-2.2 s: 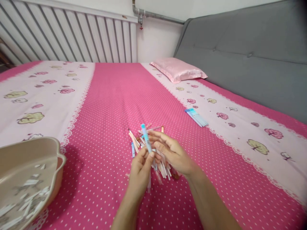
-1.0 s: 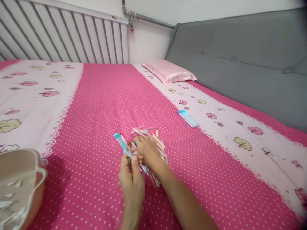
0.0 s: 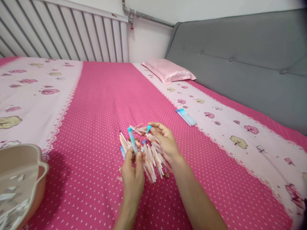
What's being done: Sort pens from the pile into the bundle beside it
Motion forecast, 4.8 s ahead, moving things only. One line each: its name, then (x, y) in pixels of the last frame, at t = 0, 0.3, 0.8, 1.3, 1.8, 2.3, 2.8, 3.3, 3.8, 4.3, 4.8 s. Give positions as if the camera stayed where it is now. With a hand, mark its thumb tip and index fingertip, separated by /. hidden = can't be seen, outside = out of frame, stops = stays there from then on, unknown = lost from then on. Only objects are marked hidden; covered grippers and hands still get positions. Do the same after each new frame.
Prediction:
pale blue pen with turquoise top: (133, 142) (147, 145) (151, 147) (151, 147) (150, 148) (135, 142) (121, 144) (121, 143) (160, 116) (183, 121) (182, 119)
small turquoise pen cap: (149, 128) (158, 124) (159, 126) (158, 128) (155, 130) (131, 127) (109, 132) (107, 130) (156, 101) (180, 111) (177, 111)
left hand: (140, 151)/(138, 146) (151, 155)/(150, 149) (152, 156)/(153, 151) (151, 156)/(152, 151) (151, 156)/(151, 150) (144, 153)/(141, 146) (135, 153)/(130, 144) (136, 152)/(128, 143) (138, 151)/(134, 146) stops
right hand: (149, 129)/(147, 126) (161, 124)/(159, 120) (162, 126)/(160, 122) (160, 128)/(158, 123) (157, 131)/(154, 127) (153, 144)/(149, 138) (137, 162)/(134, 158) (133, 160)/(133, 156) (164, 130)/(164, 128) (186, 131)/(186, 129) (187, 128)/(187, 126)

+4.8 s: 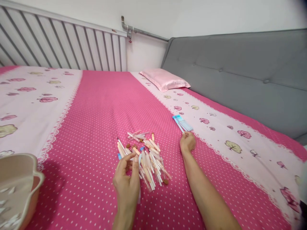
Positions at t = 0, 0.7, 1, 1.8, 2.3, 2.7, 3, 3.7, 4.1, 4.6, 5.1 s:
translucent pale blue pen barrel: (140, 159) (140, 159) (140, 159) (140, 159) (140, 159) (140, 159) (140, 159) (140, 159) (137, 165) (134, 163) (131, 161)
left hand: (137, 159)/(135, 154) (137, 159)/(136, 155) (137, 159)/(136, 155) (137, 159)/(137, 156) (137, 159)/(137, 156) (137, 159)/(137, 156) (129, 158)/(126, 155) (128, 160)/(124, 154) (137, 159)/(134, 154) unknown
right hand: (184, 134)/(184, 132) (185, 133)/(185, 130) (185, 133)/(186, 130) (187, 134)/(188, 131) (187, 135)/(189, 131) (187, 135)/(187, 130) (188, 135)/(189, 130) (148, 146)/(148, 138) (146, 152)/(142, 143) (145, 153)/(138, 147) (153, 151)/(146, 145)

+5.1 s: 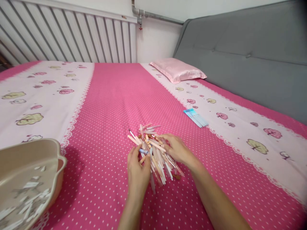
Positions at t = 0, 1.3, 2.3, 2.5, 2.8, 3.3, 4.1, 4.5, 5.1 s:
translucent pale blue pen barrel: (143, 152) (136, 145) (117, 152) (116, 152) (116, 152) (131, 145) (142, 149) (144, 151) (150, 150)
thin white pen refill: hidden hidden hidden hidden hidden (159, 145) (167, 140) (165, 142) (170, 139)
left hand: (148, 154)/(142, 144) (140, 149)/(133, 144) (122, 154)/(113, 147) (124, 153)/(113, 147) (123, 149)/(117, 147) (136, 149)/(132, 147) (142, 151)/(140, 144) (143, 152)/(142, 146) (148, 155)/(151, 148)
right hand: (164, 144)/(156, 137) (163, 141)/(156, 143) (144, 167)/(145, 170) (148, 165)/(146, 164) (152, 166)/(145, 163) (165, 144)/(163, 144) (184, 135)/(180, 130) (180, 135)/(176, 131) (184, 134)/(179, 128)

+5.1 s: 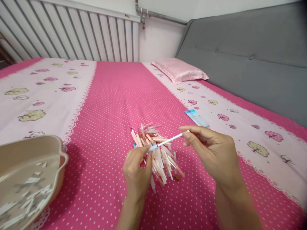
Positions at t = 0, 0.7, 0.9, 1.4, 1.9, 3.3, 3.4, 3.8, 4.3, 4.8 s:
translucent pale blue pen barrel: (152, 149) (149, 146) (125, 145) (118, 146) (117, 147) (145, 148) (148, 149) (156, 153) stops
thin white pen refill: (172, 139) (153, 137) (121, 135) (112, 138) (112, 138) (148, 134) (152, 135) (163, 140) (166, 140) (165, 140)
blue upper pen barrel: (135, 146) (135, 146) (135, 146) (135, 146) (138, 149) (172, 125) (176, 124) (182, 124) (177, 127) (173, 129)
left hand: (149, 154)/(152, 147) (150, 152)/(149, 145) (132, 148)/(129, 144) (124, 149)/(121, 146) (123, 149)/(120, 146) (149, 149)/(148, 146) (153, 150)/(151, 146) (159, 155)/(158, 150) (160, 155)/(161, 152) (160, 155)/(161, 152)
right hand: (186, 134)/(181, 128) (163, 142)/(155, 127) (157, 145)/(148, 135) (136, 163)/(136, 157) (136, 162)/(139, 158) (171, 129)/(174, 117) (176, 127)/(181, 111) (180, 125)/(184, 112) (176, 127)/(178, 114) (171, 130)/(173, 117)

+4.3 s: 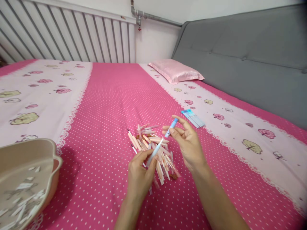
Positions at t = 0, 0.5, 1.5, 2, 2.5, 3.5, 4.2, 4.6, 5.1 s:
blue upper pen barrel: (171, 128) (167, 130) (161, 133) (160, 133) stops
right hand: (170, 127)/(173, 115) (166, 130)/(168, 118) (161, 135)/(162, 121) (160, 135)/(161, 122) (158, 137)/(158, 125) (155, 141)/(153, 133) (153, 142)/(156, 140) (157, 141)/(154, 128) (154, 142)/(155, 133)

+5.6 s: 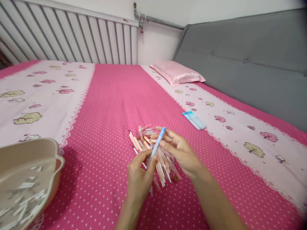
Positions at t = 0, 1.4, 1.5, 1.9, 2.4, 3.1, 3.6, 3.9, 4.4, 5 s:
translucent pale blue pen barrel: (153, 155) (154, 154) (154, 155) (154, 156) (159, 155) (136, 148) (138, 148) (139, 148) (141, 148) (142, 148)
blue upper pen barrel: (161, 135) (161, 137) (161, 137) (158, 139) (161, 141) (130, 136) (133, 136) (133, 136) (136, 136) (138, 136)
left hand: (155, 156)/(156, 153) (157, 157)/(158, 154) (157, 157)/(157, 157) (157, 159)/(154, 160) (161, 160)/(167, 159) (142, 149)/(141, 148) (144, 150)/(143, 149) (144, 150)/(143, 148) (147, 150)/(146, 148) (148, 150)/(146, 150)
right hand: (159, 142)/(157, 129) (157, 145)/(156, 134) (156, 146)/(155, 136) (154, 148)/(153, 138) (158, 152)/(153, 138) (157, 142)/(151, 136) (154, 147)/(155, 148) (151, 147)/(149, 143) (152, 149)/(152, 148) (155, 148)/(153, 146)

